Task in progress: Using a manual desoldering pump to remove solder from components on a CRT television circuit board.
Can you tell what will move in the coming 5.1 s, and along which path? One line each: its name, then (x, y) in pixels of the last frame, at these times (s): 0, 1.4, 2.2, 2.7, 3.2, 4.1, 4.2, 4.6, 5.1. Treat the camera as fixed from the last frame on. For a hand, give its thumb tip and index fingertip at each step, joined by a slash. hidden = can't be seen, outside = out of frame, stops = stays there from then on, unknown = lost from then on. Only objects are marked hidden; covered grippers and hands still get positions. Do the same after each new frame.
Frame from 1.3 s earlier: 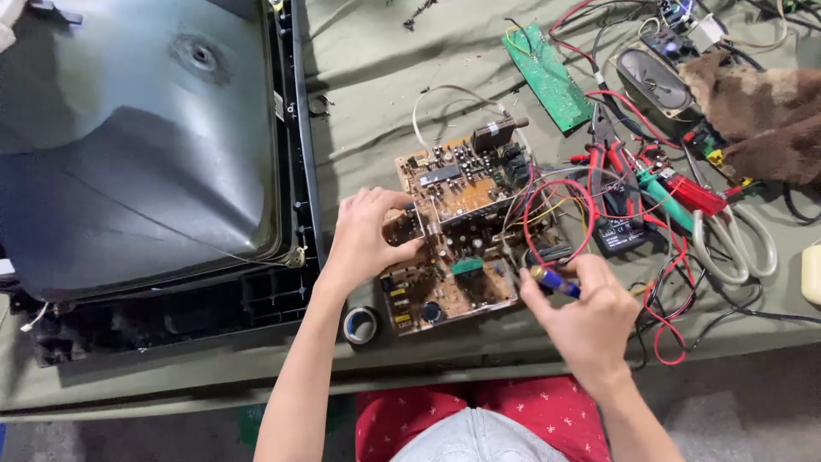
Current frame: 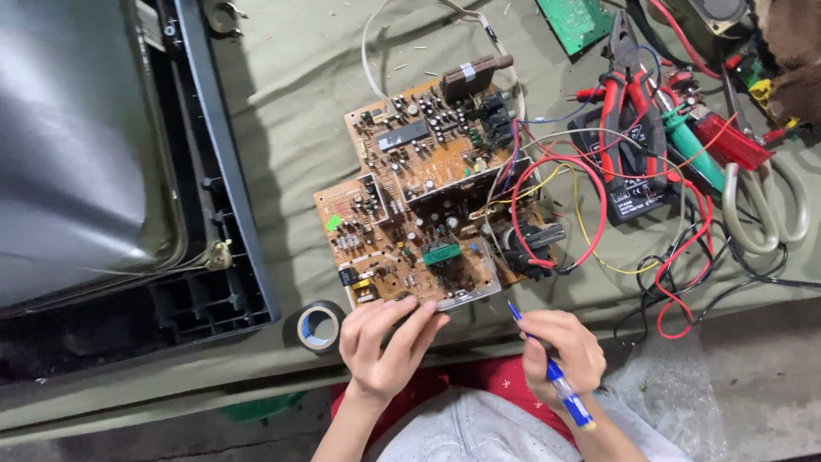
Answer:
blue screwdriver with brass-colored cap: (552, 370) (544, 368) (510, 357) (476, 321) (471, 308) (460, 304) (458, 304) (461, 306) (466, 306)
left hand: (442, 315)/(431, 305) (438, 311)/(433, 301) (405, 312)/(400, 296) (362, 322)/(377, 305) (374, 310)/(382, 292) stops
right hand: (536, 338)/(525, 325) (503, 316)/(516, 319) (469, 325)/(476, 329) (450, 275)/(457, 311) (450, 258)/(455, 305) (438, 259)/(448, 308) (435, 259)/(448, 309) (436, 260)/(447, 309) (442, 259)/(446, 303)

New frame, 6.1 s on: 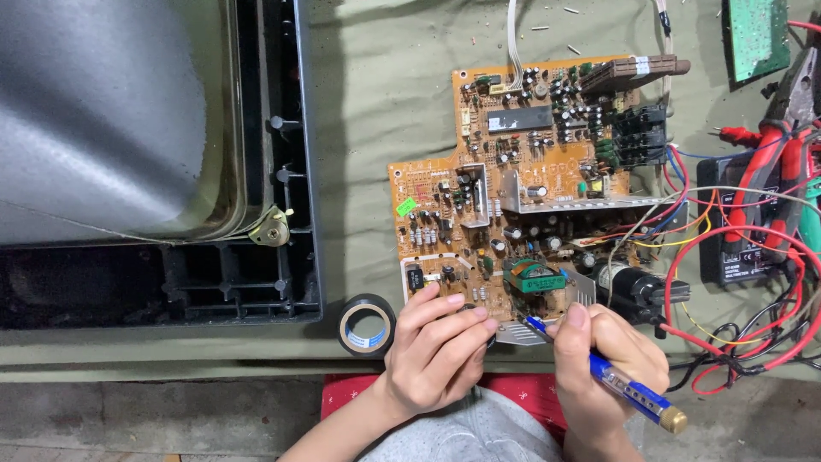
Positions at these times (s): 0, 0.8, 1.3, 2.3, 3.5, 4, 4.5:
blue screwdriver with brass-colored cap: (602, 370) (610, 369) (608, 369) (631, 408) (596, 395) stops
left hand: (481, 344)/(491, 324) (481, 344)/(491, 324) (482, 345)/(491, 324) (544, 347)/(529, 303) (546, 351)/(513, 322) stops
right hand: (578, 304)/(568, 354) (593, 303)/(569, 344) (589, 304)/(572, 351) (565, 373)/(582, 359) (537, 351)/(568, 352) stops

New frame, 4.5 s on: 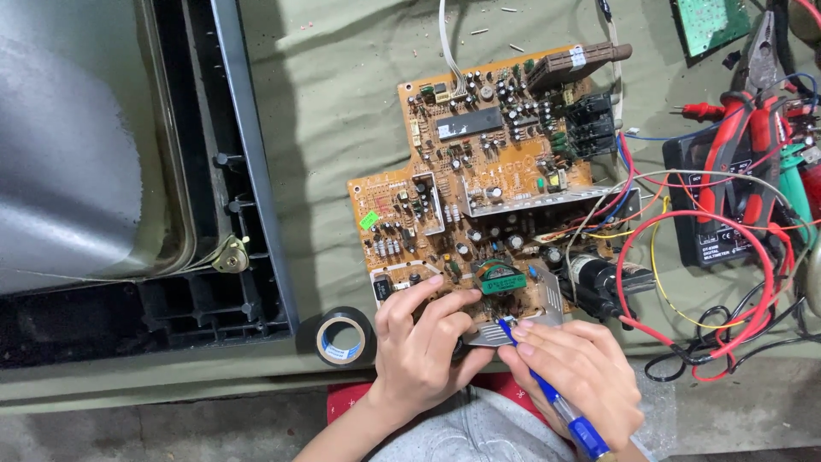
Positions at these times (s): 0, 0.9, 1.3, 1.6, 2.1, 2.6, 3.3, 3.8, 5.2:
blue screwdriver with brass-colored cap: (549, 390) (549, 392) (569, 399) (554, 390) (546, 387) (544, 389) (573, 390) (556, 380) (572, 398)
left hand: (493, 348)/(468, 323) (495, 348)/(467, 323) (496, 344)/(482, 311) (495, 342)/(485, 305) (493, 349)/(483, 305) (493, 344)/(484, 306) (483, 345)/(475, 307) (473, 340)/(459, 322) (474, 346)/(459, 322)
right hand: (497, 348)/(519, 349) (500, 348)/(520, 350) (523, 366)/(540, 359) (505, 353)/(523, 348) (497, 347)/(516, 344) (496, 348)/(513, 343) (527, 374)/(536, 359) (500, 360)/(524, 356) (526, 384)/(548, 378)

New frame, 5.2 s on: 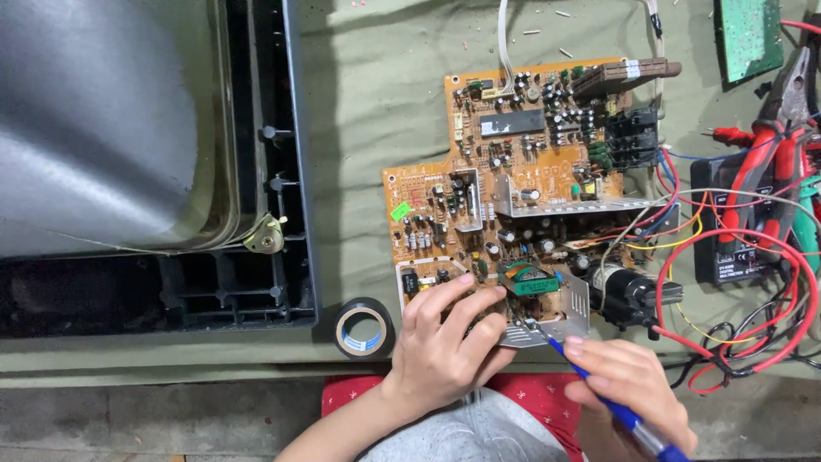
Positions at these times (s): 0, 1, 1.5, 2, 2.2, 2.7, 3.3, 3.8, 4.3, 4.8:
blue screwdriver with brass-colored cap: (613, 402) (620, 385) (614, 384) (614, 386) (615, 387) (631, 384) (623, 378) (637, 387) (611, 362) (618, 363)
left hand: (518, 345)/(497, 320) (525, 325)/(527, 324) (524, 329)/(524, 323) (526, 328)/(522, 324) (527, 329)/(521, 326) (527, 346)/(522, 322) (532, 348)/(520, 319) stops
right hand: (564, 386)/(588, 381) (568, 350)/(583, 357) (566, 348)/(578, 356) (568, 347)/(578, 356) (569, 345)/(577, 356) (580, 346)/(594, 355) (577, 337)/(586, 348) (594, 338)/(598, 355) (566, 322)/(586, 330) (571, 327)/(589, 337)

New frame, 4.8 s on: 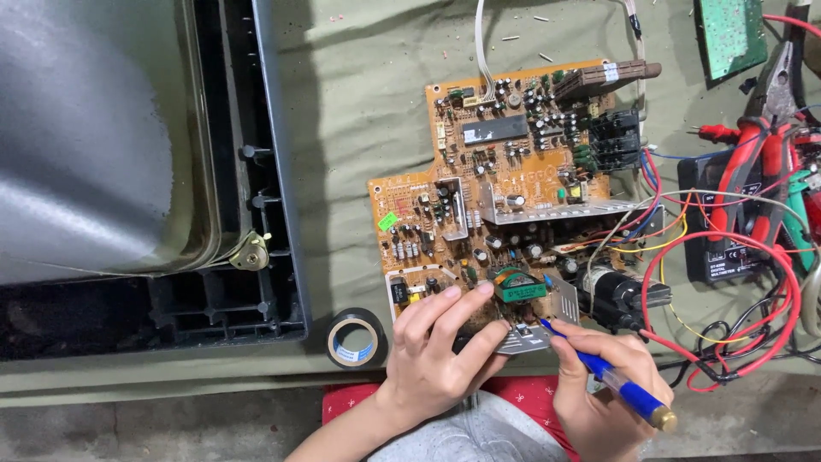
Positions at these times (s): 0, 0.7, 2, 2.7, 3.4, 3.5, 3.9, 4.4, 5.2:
blue screwdriver with brass-colored cap: (603, 370) (603, 370) (579, 375) (583, 375) (579, 378) (575, 383) (611, 408) (601, 385) (588, 388)
left hand: (510, 360)/(504, 323) (506, 359)/(485, 333) (528, 361)/(508, 324) (527, 361)/(506, 324) (526, 365)/(506, 328) (531, 361)/(505, 329) (536, 363)/(511, 332) (535, 366)/(514, 340) (533, 368)/(508, 339)
right hand: (557, 334)/(574, 343) (560, 338)/(577, 344) (553, 341)/(556, 339) (560, 339)/(563, 335) (560, 343)/(562, 337) (556, 348)/(558, 342) (586, 385)/(583, 368) (579, 379)/(593, 353) (568, 386)/(568, 362)

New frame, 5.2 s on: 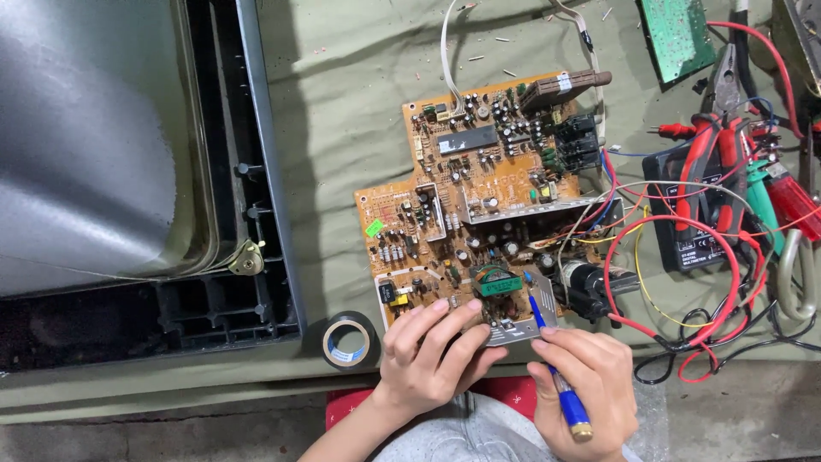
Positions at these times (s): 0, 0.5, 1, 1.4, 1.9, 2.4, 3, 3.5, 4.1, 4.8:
blue screwdriver with brass-colored cap: (555, 367) (553, 387) (551, 369) (548, 373) (571, 378) (520, 377) (504, 362) (503, 362) (515, 355) (526, 343)
left hand: (507, 353)/(484, 328) (504, 350)/(490, 334) (498, 352)/(487, 332) (507, 355)/(494, 330) (455, 395)/(462, 345) (438, 360)/(438, 327) (457, 359)/(439, 322) (470, 357)/(445, 333) stops
right hand: (537, 365)/(537, 345) (535, 393)/(533, 370) (532, 379)/(535, 356) (524, 383)/(527, 360) (558, 387)/(552, 369) (503, 394)/(502, 366) (488, 369)/(490, 349) (489, 367)/(485, 348) (498, 360)/(554, 354) (520, 346)/(566, 356)

